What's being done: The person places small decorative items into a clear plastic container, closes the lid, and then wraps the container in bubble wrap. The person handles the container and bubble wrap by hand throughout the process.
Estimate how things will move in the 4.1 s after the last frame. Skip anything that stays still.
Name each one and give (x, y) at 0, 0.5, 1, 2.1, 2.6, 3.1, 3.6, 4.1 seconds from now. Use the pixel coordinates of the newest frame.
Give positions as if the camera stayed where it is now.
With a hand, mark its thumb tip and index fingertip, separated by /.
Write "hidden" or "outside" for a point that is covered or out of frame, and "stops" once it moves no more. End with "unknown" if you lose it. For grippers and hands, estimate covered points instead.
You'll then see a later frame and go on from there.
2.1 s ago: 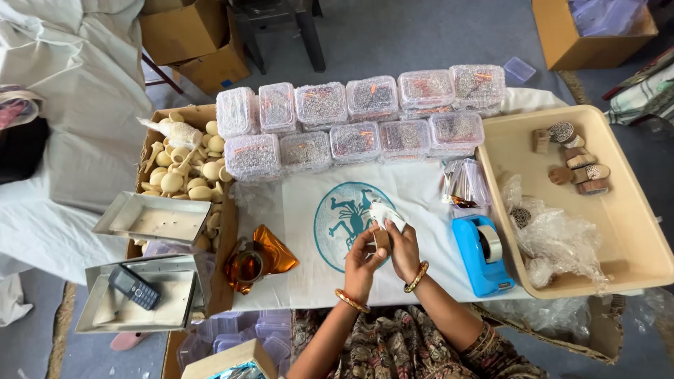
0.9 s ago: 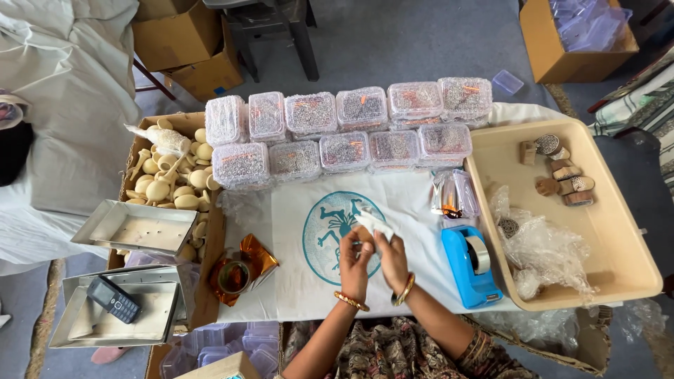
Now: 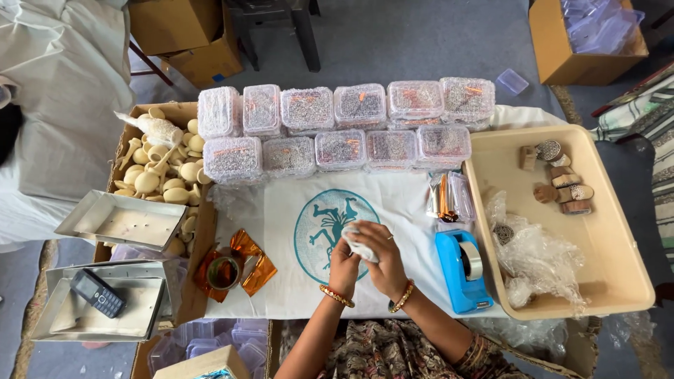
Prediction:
white folded wiping cloth: (361, 245) (371, 230) (386, 224) (379, 229) (387, 227) (391, 229) (393, 228) (385, 229)
round carved wooden stamp: (357, 243) (360, 237) (371, 231) (365, 235) (369, 233) (373, 230) (375, 230) (369, 233)
left hand: (364, 247)/(362, 231) (363, 236)/(363, 223) (369, 238)/(364, 221) (375, 243)/(365, 227) (373, 236)/(365, 225) (380, 238)/(369, 221) (386, 237)/(371, 213) (381, 238)/(369, 219)
right hand: (358, 248)/(350, 233) (369, 235)/(363, 220) (384, 231)/(379, 216) (379, 235)/(374, 217) (383, 234)/(381, 217) (387, 236)/(385, 218) (392, 232)/(389, 213) (385, 235)/(379, 213)

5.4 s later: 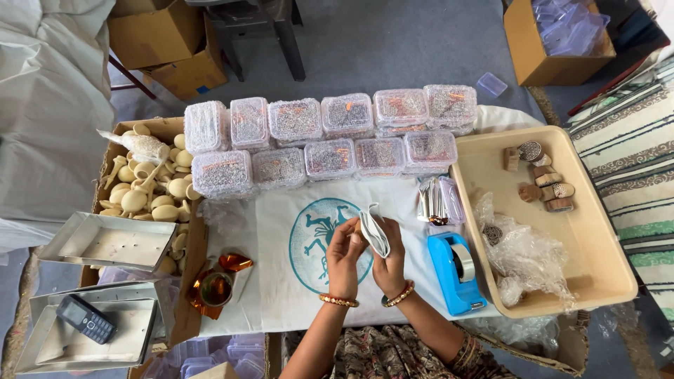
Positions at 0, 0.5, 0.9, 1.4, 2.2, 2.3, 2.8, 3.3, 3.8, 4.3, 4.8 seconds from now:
white folded wiping cloth: (375, 232) (364, 231) (377, 214) (384, 209) (389, 214) (387, 216) (395, 223) (389, 223) (390, 222) (381, 220) (394, 216)
round carved wooden stamp: (359, 236) (368, 238) (376, 241) hidden hidden hidden hidden (378, 241) (382, 244) (372, 240) (385, 242)
left hand: (357, 234)/(359, 219) (349, 235)/(355, 219) (377, 252)/(379, 234) (388, 253)/(395, 235) (394, 255)/(403, 238) (389, 239)/(392, 223) (388, 239)/(392, 220) (381, 240)/(375, 221) (401, 247)/(389, 227) (383, 242)/(375, 224) (399, 248)/(389, 230)
right hand: (373, 237)/(372, 217) (362, 241)/(362, 215) (391, 225)/(370, 219) (407, 230)/(389, 234) (414, 214)/(377, 202) (405, 228)/(380, 219) (415, 225)/(378, 214) (399, 232)/(375, 229) (398, 231)/(381, 228) (387, 230)/(372, 226) (400, 227)/(389, 226)

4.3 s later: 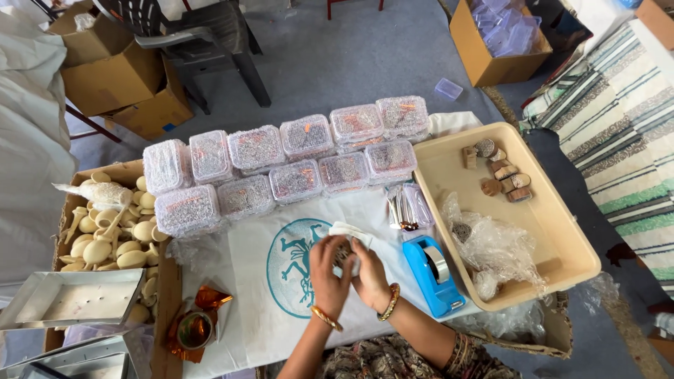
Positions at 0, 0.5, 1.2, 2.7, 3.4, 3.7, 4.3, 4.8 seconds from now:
white folded wiping cloth: (351, 233) (363, 226) (358, 232) (353, 240) (348, 244) (346, 244) (350, 236) (355, 233)
round carved wooden stamp: (343, 254) (357, 254) (344, 245) (337, 255) (329, 256) (328, 254) (330, 250) (338, 244)
left hand: (353, 255)/(342, 238) (370, 258)/(358, 241) (351, 244)/(337, 234) (344, 252)/(334, 241) (340, 258)/(334, 244) (340, 251)/(329, 239) (343, 252)/(334, 236) (332, 250)/(327, 241)
right hand: (357, 241)/(343, 240) (370, 236)/(361, 237) (358, 243)/(354, 223) (352, 248)/(346, 234) (347, 250)/(341, 234) (349, 251)/(341, 233) (350, 246)/(341, 234) (356, 244)/(350, 230)

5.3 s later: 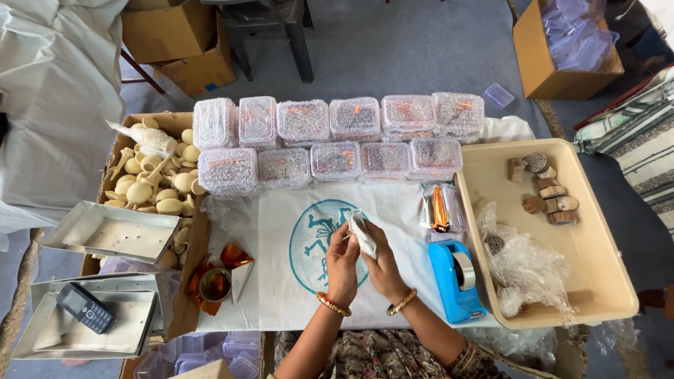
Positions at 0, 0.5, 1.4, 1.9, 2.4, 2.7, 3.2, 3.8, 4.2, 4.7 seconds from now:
white folded wiping cloth: (363, 235) (377, 251) (397, 248) (387, 236) (390, 234) (392, 230) (391, 230) (390, 231) (382, 234) (391, 226)
round carved wooden stamp: (351, 236) (309, 223) (298, 230) stops
round carved wooden stamp: hidden (355, 241) (352, 241) (380, 247) (378, 240) (376, 232) (383, 235) (378, 234) stops
left hand: (353, 236)/(355, 222) (313, 228)/(312, 213) (362, 249)/(357, 229) (381, 250)/(379, 239) (380, 245)/(379, 231) (383, 238)/(372, 230) (380, 240)/(378, 228) (376, 238)/(376, 226) (370, 237)/(370, 238) (382, 246)/(371, 219)
right hand: (361, 247)/(363, 222) (381, 249)/(371, 244) (402, 246)/(396, 243) (390, 238)/(382, 240) (389, 236)/(379, 233) (391, 237)/(384, 234) (388, 239)/(384, 224) (392, 238)/(383, 232) (380, 242)/(380, 225) (390, 236)/(380, 228)

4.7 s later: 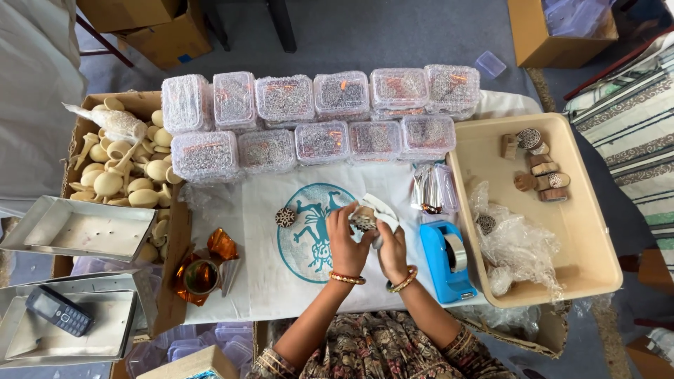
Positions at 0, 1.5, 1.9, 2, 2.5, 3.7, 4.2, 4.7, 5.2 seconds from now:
white folded wiping cloth: (381, 211) (372, 209) (376, 201) (376, 201) (374, 210) (368, 213) (372, 213) (373, 219) (374, 230)
round carved wooden stamp: (363, 220) (358, 215) (364, 209) (361, 205) (359, 222) (362, 226) (368, 227) (369, 234) (364, 232)
left hand: (372, 232)/(361, 204) (360, 218)/(354, 206) (369, 219)/(355, 201) (372, 217)/(354, 202) (369, 232)/(352, 208) (363, 231)/(358, 210) (362, 234)/(364, 210) (363, 240)/(367, 218) (362, 240)/(362, 212)
right hand: (381, 221)/(370, 212) (369, 218)/(364, 205) (382, 204)/(369, 196) (376, 206)/(363, 195) (376, 214)/(363, 205) (375, 213)/(364, 209) (380, 212)/(366, 209) (378, 218)/(365, 216) (374, 219)/(364, 222)

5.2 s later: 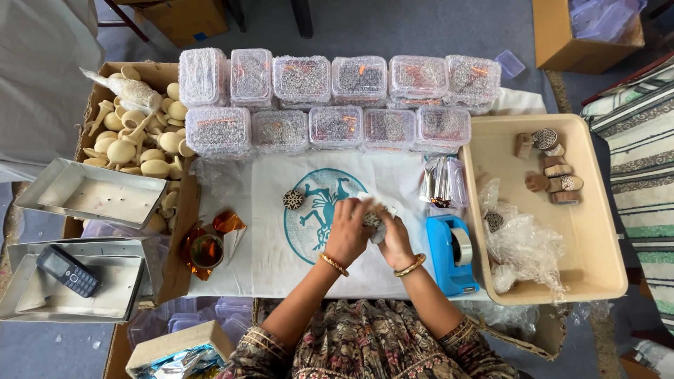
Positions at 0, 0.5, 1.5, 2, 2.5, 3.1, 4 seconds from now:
white folded wiping cloth: (381, 218) (395, 194) (376, 197) (369, 188) (364, 192) stops
round carved wooden stamp: (372, 219) (359, 208) (329, 207) (348, 180) stops
left hand: (369, 227)/(371, 198) (366, 209)/(360, 199) (318, 199)/(325, 197) (347, 192)/(339, 173) (299, 259)/(288, 237) (271, 270)/(258, 251) (299, 207)/(299, 188)
right hand: (381, 208)/(371, 210) (404, 193)/(395, 187) (380, 206)/(376, 207) (372, 214)/(376, 188) (356, 231)/(341, 222) (371, 215)/(370, 196) (351, 197)/(349, 171)

